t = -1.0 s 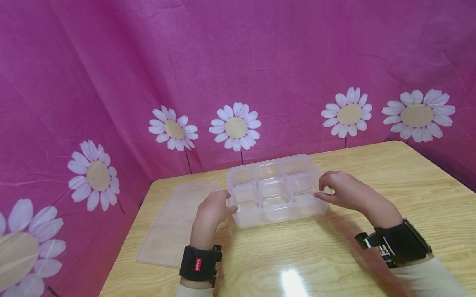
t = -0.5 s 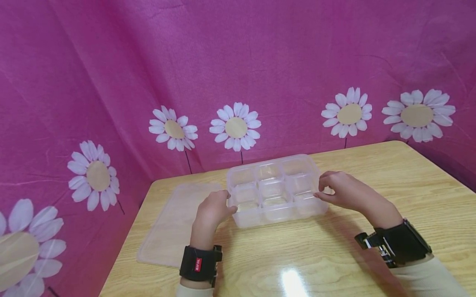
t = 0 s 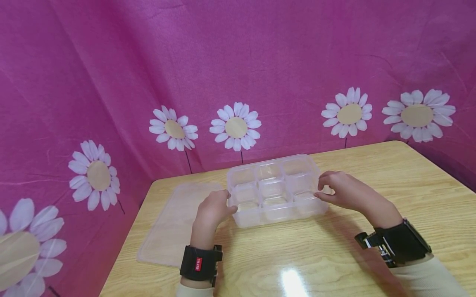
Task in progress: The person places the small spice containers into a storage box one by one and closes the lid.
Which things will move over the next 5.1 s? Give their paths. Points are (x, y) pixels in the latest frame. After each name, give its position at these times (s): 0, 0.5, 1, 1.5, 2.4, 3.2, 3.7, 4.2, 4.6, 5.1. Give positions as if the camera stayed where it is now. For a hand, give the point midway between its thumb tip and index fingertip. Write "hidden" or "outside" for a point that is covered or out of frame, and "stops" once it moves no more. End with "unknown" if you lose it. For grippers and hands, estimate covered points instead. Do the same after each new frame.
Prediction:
right hand: (316, 193) (317, 193) (315, 197) (320, 198) (321, 199) (321, 198) (314, 191) (306, 177) (307, 179) (309, 181)

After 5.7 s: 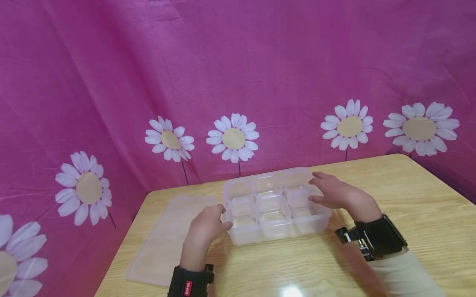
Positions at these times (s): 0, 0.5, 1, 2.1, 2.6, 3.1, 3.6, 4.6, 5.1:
right hand: (308, 191) (307, 193) (300, 191) (286, 206) (287, 206) (289, 206) (289, 206) (288, 210) (290, 212)

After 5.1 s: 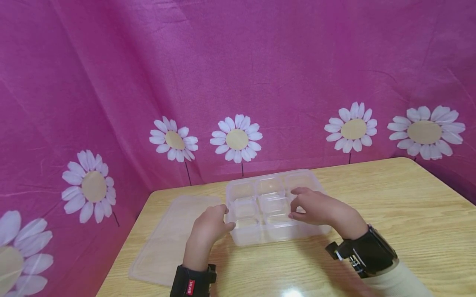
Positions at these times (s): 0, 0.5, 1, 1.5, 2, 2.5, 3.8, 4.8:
right hand: (293, 214) (292, 215) (293, 215) (284, 213) (283, 201) (286, 201) (288, 201) (297, 198)

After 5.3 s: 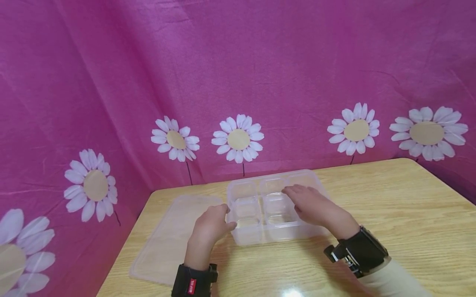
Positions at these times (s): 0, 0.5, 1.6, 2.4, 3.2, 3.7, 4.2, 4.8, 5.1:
right hand: (290, 197) (289, 201) (273, 217) (274, 217) (274, 220) (275, 211) (267, 201) (262, 203) (263, 205)

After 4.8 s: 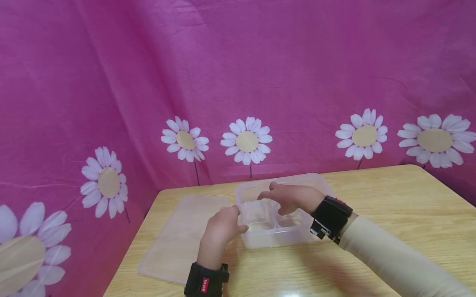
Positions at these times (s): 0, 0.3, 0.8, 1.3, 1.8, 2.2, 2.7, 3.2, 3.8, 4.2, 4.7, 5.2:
translucent plastic storage box: (289, 210) (289, 210) (289, 210) (289, 210) (289, 210) (289, 210) (288, 211) (286, 208) (286, 207) (283, 201) (280, 196) (280, 196)
left hand: (246, 220) (246, 220) (247, 220) (247, 220) (247, 220) (247, 220) (248, 225) (243, 222) (247, 234) (246, 227) (246, 225) (226, 250)
right hand: (270, 205) (272, 206) (275, 206) (274, 207) (275, 206) (288, 197) (320, 208) (323, 208) (337, 217) (330, 216) (326, 216) (321, 220)

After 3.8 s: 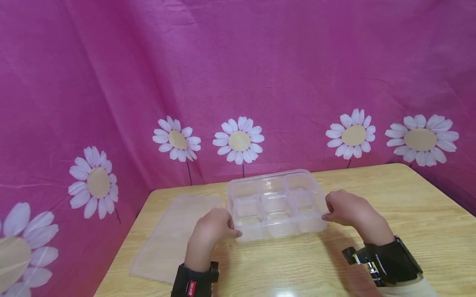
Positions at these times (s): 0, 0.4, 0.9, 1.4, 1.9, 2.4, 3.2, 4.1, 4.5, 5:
translucent plastic storage box: (277, 205) (274, 199) (271, 195) stops
translucent plastic box lid: (177, 237) (177, 237) (177, 237) (179, 237) (189, 247) (197, 248) (193, 242) (181, 212) (196, 179) (240, 174)
left hand: (238, 233) (237, 226) (238, 224) (217, 249) (217, 250) (180, 242) (164, 239) (161, 197) (186, 193) (227, 195)
right hand: (326, 215) (320, 214) (316, 214) (311, 218) (274, 257) (228, 295) outside (235, 272) (249, 216) (291, 176)

